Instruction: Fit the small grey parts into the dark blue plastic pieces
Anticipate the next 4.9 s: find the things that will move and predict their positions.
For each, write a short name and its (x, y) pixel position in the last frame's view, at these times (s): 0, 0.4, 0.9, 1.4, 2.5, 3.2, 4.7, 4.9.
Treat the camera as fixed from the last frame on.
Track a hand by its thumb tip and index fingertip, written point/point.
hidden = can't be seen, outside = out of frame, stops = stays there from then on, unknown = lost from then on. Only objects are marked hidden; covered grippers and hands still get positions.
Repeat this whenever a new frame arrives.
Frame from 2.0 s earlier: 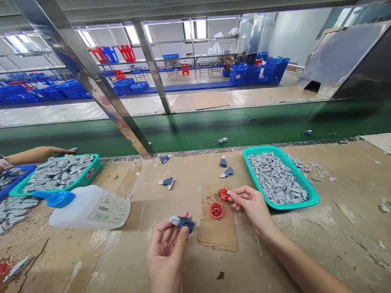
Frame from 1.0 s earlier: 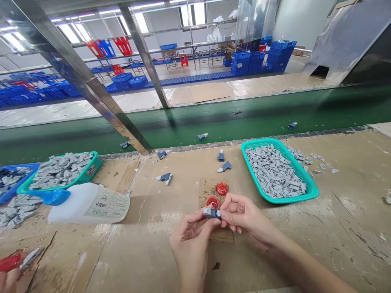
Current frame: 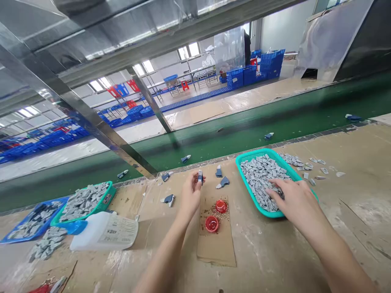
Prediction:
dark blue plastic piece with grey tip: (200, 177) (199, 156) (135, 175) stops
dark blue plastic piece with grey tip: (186, 158) (186, 158) (175, 160) (185, 218) (161, 242) (159, 240) (194, 200) (194, 177)
small grey part: hidden hidden hidden (252, 191) (223, 209) (220, 204) hidden hidden
left hand: (201, 180)/(203, 173) (199, 156)/(196, 151) (182, 160)/(180, 158) (183, 221)/(179, 211) (183, 237)/(181, 226) (186, 239)/(183, 230) (202, 204)/(200, 192) (194, 178)/(196, 171)
right hand: (267, 188)/(268, 182) (271, 193)/(270, 199) (269, 184)/(269, 190) (254, 186)/(246, 191) (225, 205)/(218, 208) (220, 204)/(225, 206) (247, 193)/(246, 190) (271, 191)/(271, 184)

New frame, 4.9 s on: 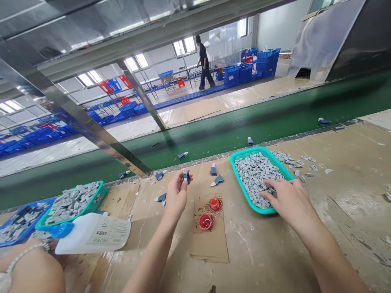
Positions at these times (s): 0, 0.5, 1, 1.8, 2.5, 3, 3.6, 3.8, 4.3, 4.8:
dark blue plastic piece with grey tip: (186, 176) (152, 176) (117, 177) stops
dark blue plastic piece with grey tip: (183, 155) (183, 155) (180, 164) (159, 232) (160, 232) (164, 239) (163, 244) (164, 243) (173, 242) (184, 239)
small grey part: hidden hidden (236, 196) (216, 207) hidden hidden hidden hidden hidden hidden
small grey part: hidden hidden hidden hidden hidden hidden (213, 204) (213, 204) (194, 235) (201, 237)
left hand: (188, 177)/(190, 170) (190, 151)/(186, 146) (179, 167)/(178, 161) (176, 234)/(173, 222) (178, 236)/(171, 228) (179, 242)/(171, 234) (179, 243)/(172, 236) (179, 245)/(173, 237) (193, 242)/(182, 237) (202, 240)/(195, 235)
right hand: (263, 189)/(264, 182) (259, 179)/(264, 186) (238, 194)/(232, 197) (216, 204)/(215, 203) (288, 155)/(288, 156) (258, 169)/(259, 171) (211, 204)/(215, 207) (212, 203)/(217, 206) (193, 233)/(201, 237) (196, 238)/(206, 230)

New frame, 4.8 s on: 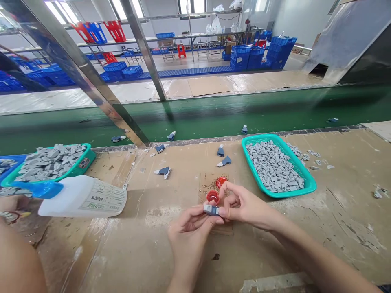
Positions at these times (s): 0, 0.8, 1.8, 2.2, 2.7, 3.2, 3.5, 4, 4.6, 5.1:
dark blue plastic piece with grey tip: (211, 210) hidden (156, 130) (156, 130) hidden hidden hidden hidden hidden hidden
dark blue plastic piece with grey tip: (171, 135) (171, 135) hidden hidden (208, 155) (200, 170) (219, 185) (233, 188) (235, 167) (194, 122)
dark blue plastic piece with grey tip: (244, 129) (244, 129) (217, 139) (210, 142) (203, 143) (197, 144) stops
small grey part: hidden hidden hidden hidden hidden (241, 176) (236, 186) (235, 192) hidden hidden
left hand: (219, 214)/(211, 208) (170, 134)/(166, 128) (217, 130)/(213, 127) (211, 144)/(207, 144) (208, 153)/(206, 150) (197, 171)/(199, 166) (218, 190)/(216, 181) (232, 194)/(228, 182) (236, 175)/(228, 161) (198, 126)/(196, 122)
right hand: (214, 211)/(221, 205) (277, 166)/(273, 163) (253, 161)/(254, 164) (228, 178)/(229, 181) (228, 177)/(229, 182) (244, 175)/(241, 181) (238, 186)/(238, 190) (233, 191)/(236, 187) (250, 160)/(246, 168) (256, 155)/(256, 158)

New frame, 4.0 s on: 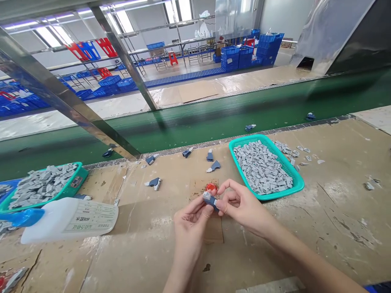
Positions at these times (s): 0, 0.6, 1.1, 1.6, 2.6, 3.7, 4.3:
dark blue plastic piece with grey tip: (211, 200) (211, 178) (180, 132) (175, 140) stops
dark blue plastic piece with grey tip: (187, 152) (187, 152) (187, 152) (184, 151) (173, 191) (199, 183) (191, 131)
left hand: (213, 205)/(210, 191) (214, 186)/(209, 170) (185, 135)/(182, 130) (187, 151)/(184, 150) (174, 193)/(175, 182) (211, 198)/(208, 181) (196, 137)/(195, 133)
right hand: (213, 202)/(218, 196) (230, 168)/(228, 175) (243, 158)/(244, 162) (245, 161)/(247, 165) (209, 186)/(213, 189) (208, 190)/(209, 185) (246, 158)/(246, 160)

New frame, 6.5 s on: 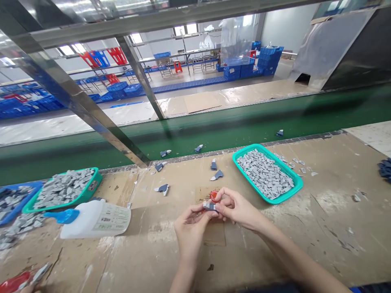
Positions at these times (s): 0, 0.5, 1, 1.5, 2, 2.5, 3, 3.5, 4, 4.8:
dark blue plastic piece with grey tip: (211, 207) (198, 160) (196, 143) (97, 165) stops
dark blue plastic piece with grey tip: (199, 148) (199, 148) (187, 146) (179, 145) (182, 197) (189, 211) (205, 211) (217, 199) (191, 147) (182, 149)
dark blue plastic piece with grey tip: (280, 133) (280, 133) (280, 133) (280, 133) (280, 133) (280, 133) (280, 133) (280, 133) (280, 133) (197, 136)
small grey part: hidden hidden hidden hidden (218, 193) (218, 194) (215, 206) hidden hidden hidden
left hand: (214, 212)/(207, 207) (193, 170)/(194, 157) (196, 147)/(193, 141) (183, 148)/(180, 145) (185, 199)/(178, 191) (199, 211)/(190, 206) (213, 209)/(204, 205) (221, 207)/(216, 192) (192, 151)/(191, 146) (199, 142)/(198, 141)
right hand: (212, 205)/(218, 204) (248, 163)/(244, 161) (245, 165)/(245, 166) (246, 163)/(244, 163) (218, 192)/(221, 195) (218, 193)/(220, 196) (216, 203)/(220, 207) (220, 199)/(222, 202) (245, 167)/(246, 170) (236, 165)/(236, 170)

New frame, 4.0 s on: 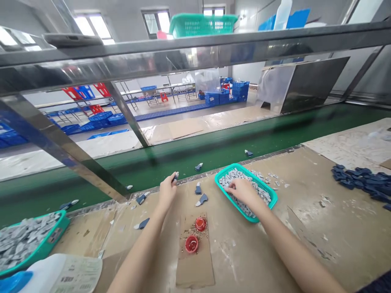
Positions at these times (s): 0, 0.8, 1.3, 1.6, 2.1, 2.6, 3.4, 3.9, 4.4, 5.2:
dark blue plastic piece with grey tip: (175, 176) (143, 185) (123, 191) stops
dark blue plastic piece with grey tip: (199, 167) (178, 169) (156, 250) (163, 252) (185, 240) (194, 239) (184, 176) (173, 178) stops
dark blue plastic piece with grey tip: (249, 153) (249, 153) (249, 153) (249, 153) (249, 153) (249, 153) (249, 153) (192, 189) (153, 214) (147, 217)
small grey part: hidden (217, 191) (202, 217) (201, 225) (200, 224) (198, 238) hidden hidden hidden hidden
small grey part: hidden hidden hidden hidden hidden hidden hidden hidden (215, 223) (197, 234)
left hand: (178, 179)/(176, 174) (183, 170)/(182, 169) (161, 250)/(155, 250) (168, 254)/(162, 254) (186, 243)/(178, 241) (197, 244)/(190, 241) (185, 180)/(186, 174) (198, 173)/(194, 170) (172, 204)/(173, 200) (162, 212)/(161, 202)
right hand: (228, 190)/(230, 192) (216, 190)/(218, 195) (202, 216)/(205, 217) (198, 224)/(204, 225) (200, 222)/(204, 225) (196, 236)/(203, 236) (236, 191)/(237, 193) (225, 202)/(226, 202) (216, 224)/(219, 220) (194, 238)/(202, 235)

